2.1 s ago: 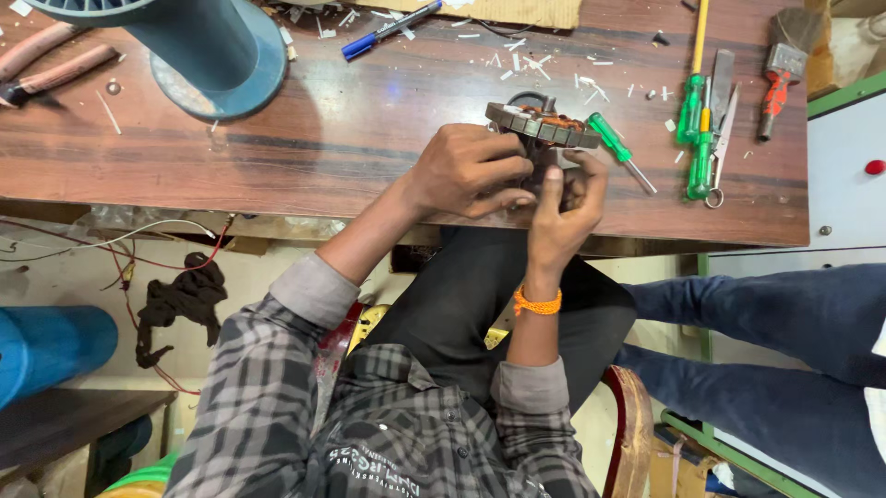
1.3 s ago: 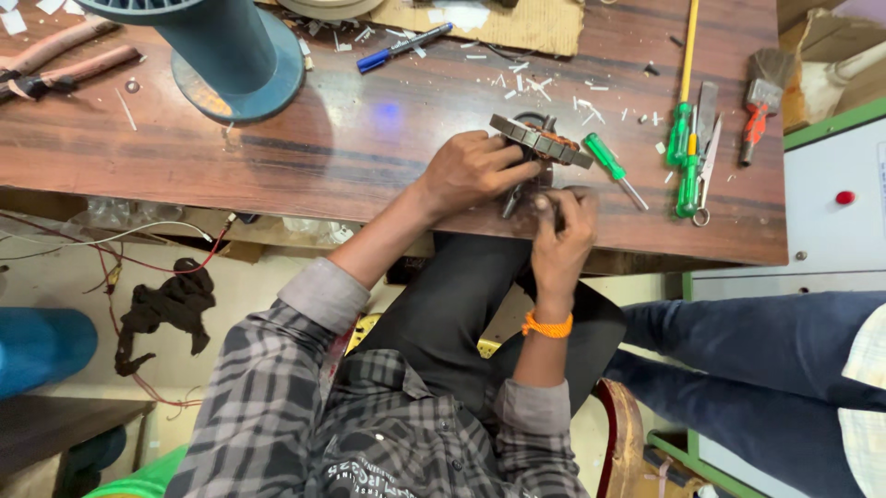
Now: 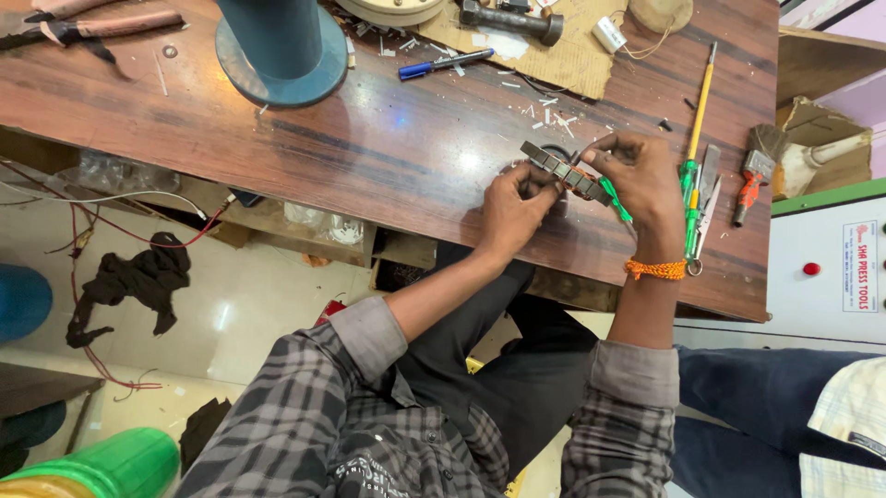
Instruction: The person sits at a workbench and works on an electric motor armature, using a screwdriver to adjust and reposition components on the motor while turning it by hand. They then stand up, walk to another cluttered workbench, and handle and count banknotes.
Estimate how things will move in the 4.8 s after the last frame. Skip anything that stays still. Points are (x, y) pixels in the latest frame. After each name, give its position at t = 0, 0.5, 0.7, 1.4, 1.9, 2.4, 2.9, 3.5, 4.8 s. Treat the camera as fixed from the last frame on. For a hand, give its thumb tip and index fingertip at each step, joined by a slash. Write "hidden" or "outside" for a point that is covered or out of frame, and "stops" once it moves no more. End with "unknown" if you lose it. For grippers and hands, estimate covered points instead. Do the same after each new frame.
motor armature with copper windings: (563, 172) (572, 182) (574, 185) (569, 189) (571, 192) (573, 185) (559, 178) (577, 190) (571, 187)
left hand: (557, 185)/(551, 188) (560, 194)/(618, 137) (559, 200)/(596, 138) (561, 212)/(591, 168) (538, 221)/(567, 214) (535, 215)/(547, 200) (554, 206)/(550, 199) (563, 202)/(614, 143) (552, 223)/(564, 212)
right hand: (584, 154)/(586, 155) (617, 159)/(619, 164) (611, 187)/(610, 188) (582, 220)/(589, 220) (558, 241)/(558, 237) (572, 261)/(575, 253) (596, 157)/(601, 155) (646, 204)/(646, 204) (568, 258)/(567, 240)

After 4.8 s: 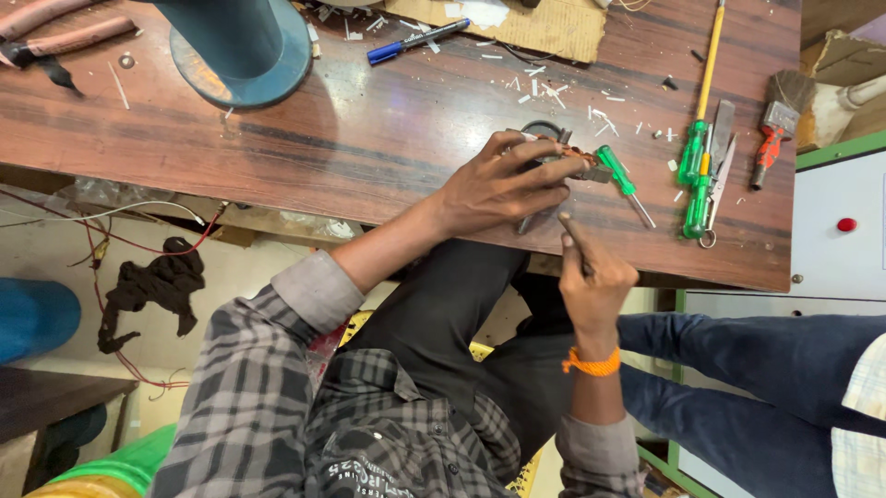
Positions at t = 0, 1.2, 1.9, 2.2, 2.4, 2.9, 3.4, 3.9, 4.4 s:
motor armature with copper windings: (568, 163) (570, 168) (568, 166) (572, 165) (573, 161) (546, 147) (549, 154) (550, 156) (544, 163)
left hand: (550, 203)/(562, 190) (565, 184)/(596, 141) (560, 183)/(585, 157) (545, 190)/(581, 182) (541, 191)/(559, 180) (551, 187)/(543, 177) (529, 169)/(517, 169) (521, 169)/(560, 146) (513, 169)/(541, 145)
right hand: (571, 238)/(568, 219) (639, 137)/(643, 136) (578, 204)/(584, 201) (559, 212)/(562, 210) (560, 221)/(564, 212) (581, 162)/(590, 158) (579, 143)/(581, 142) (577, 140)/(562, 149) (580, 148)/(574, 153)

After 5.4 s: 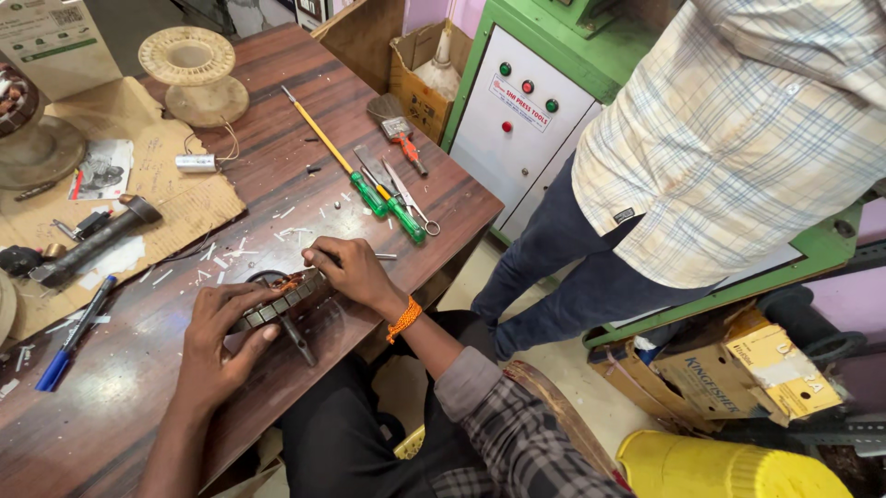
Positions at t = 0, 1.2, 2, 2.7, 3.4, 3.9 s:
left hand: (274, 330)/(272, 292) (277, 338)/(271, 293) (272, 326)/(285, 279) (261, 346)/(272, 294) (277, 340)/(274, 293) (287, 331)/(267, 276)
right hand: (305, 254)/(313, 254) (303, 259)/(313, 254) (358, 259)/(385, 166) (403, 302)/(401, 266) (344, 252)/(341, 261) (336, 295)/(336, 296)

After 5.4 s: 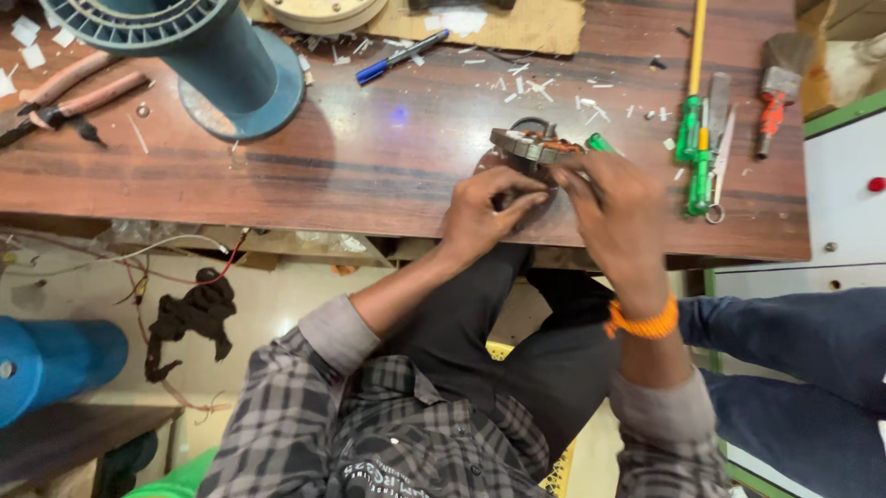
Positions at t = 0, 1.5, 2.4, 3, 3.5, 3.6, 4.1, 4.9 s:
motor armature with copper windings: (537, 149) (555, 157) (547, 144) (551, 140) (558, 149) (555, 149) (562, 153) (543, 138)
left hand: (536, 199)/(536, 183) (536, 167)/(562, 139) (543, 191)/(539, 182) (549, 157)/(539, 162) (549, 164)/(589, 87) (547, 166)/(572, 82) (540, 169)/(588, 127) (537, 179)/(532, 176)
right hand: (560, 172)/(567, 164) (552, 199)/(556, 197) (579, 196)/(586, 190) (576, 120)/(583, 121) (628, 136)/(631, 136) (622, 151)/(622, 152) (548, 195)/(557, 192) (571, 121)/(573, 115)

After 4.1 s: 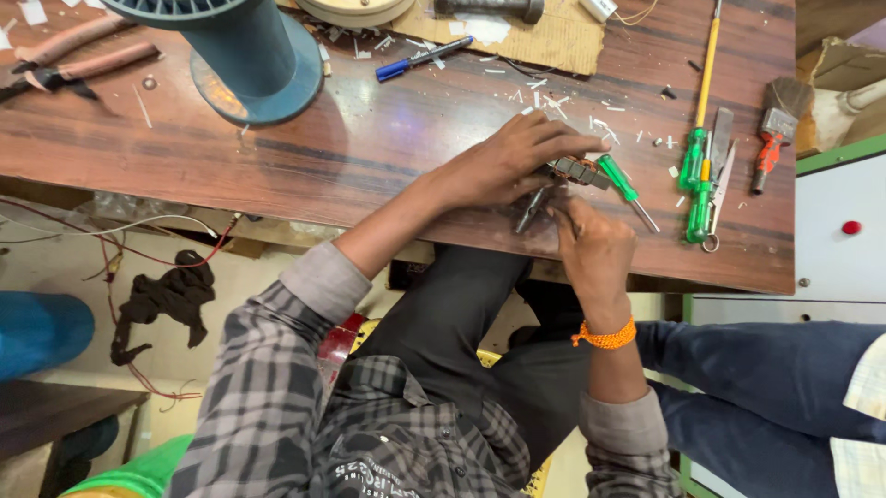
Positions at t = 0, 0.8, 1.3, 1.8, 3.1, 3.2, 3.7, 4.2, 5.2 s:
motor armature with copper windings: (573, 170) (554, 153) (564, 158) (572, 168) (569, 161) (567, 159) (572, 167) (574, 168) (562, 159)
left hand: (548, 184)/(602, 149) (544, 194)/(538, 190) (564, 191)/(573, 155) (562, 184)/(600, 123) (563, 176)/(558, 173) (563, 184)/(557, 175) (563, 184)/(600, 109) (555, 203)/(563, 191) (549, 173)/(546, 175)
right hand: (553, 210)/(562, 207) (584, 140)/(586, 135) (634, 148)/(639, 150) (569, 215)/(575, 207) (610, 140)/(613, 138) (615, 149)/(617, 146) (599, 199)/(600, 195) (566, 228)/(568, 220) (604, 129)/(604, 128)

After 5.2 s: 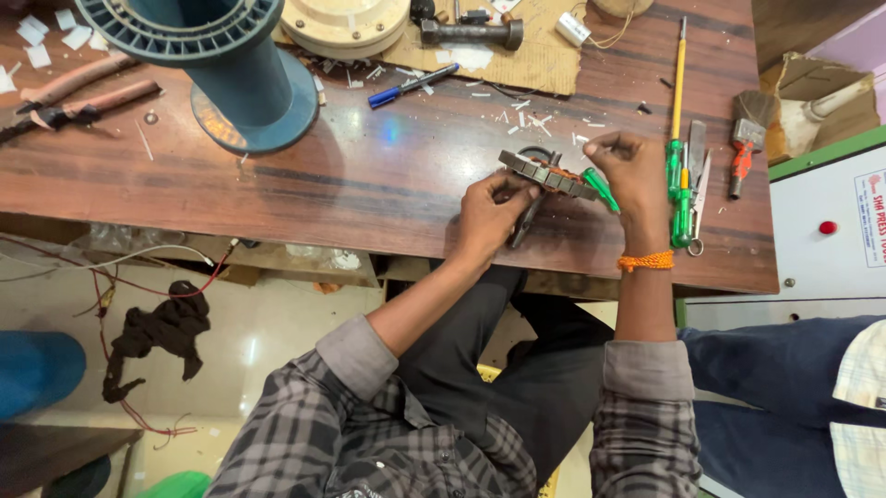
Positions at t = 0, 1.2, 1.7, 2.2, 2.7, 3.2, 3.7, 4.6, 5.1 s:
left hand: (536, 189)/(534, 191) (542, 201)/(580, 152) (535, 212)/(552, 201) (549, 222)/(545, 215) (541, 207)/(535, 201) (545, 204)/(543, 209) (545, 202)/(538, 203) (533, 195)/(583, 171) (531, 219)/(532, 207)
right hand: (586, 146)/(586, 145) (545, 244)/(545, 237) (590, 269)/(592, 254) (596, 271)/(603, 258) (582, 212)/(587, 208) (574, 153)/(577, 156) (591, 158)/(593, 157) (545, 229)/(543, 228) (576, 246)/(580, 241)

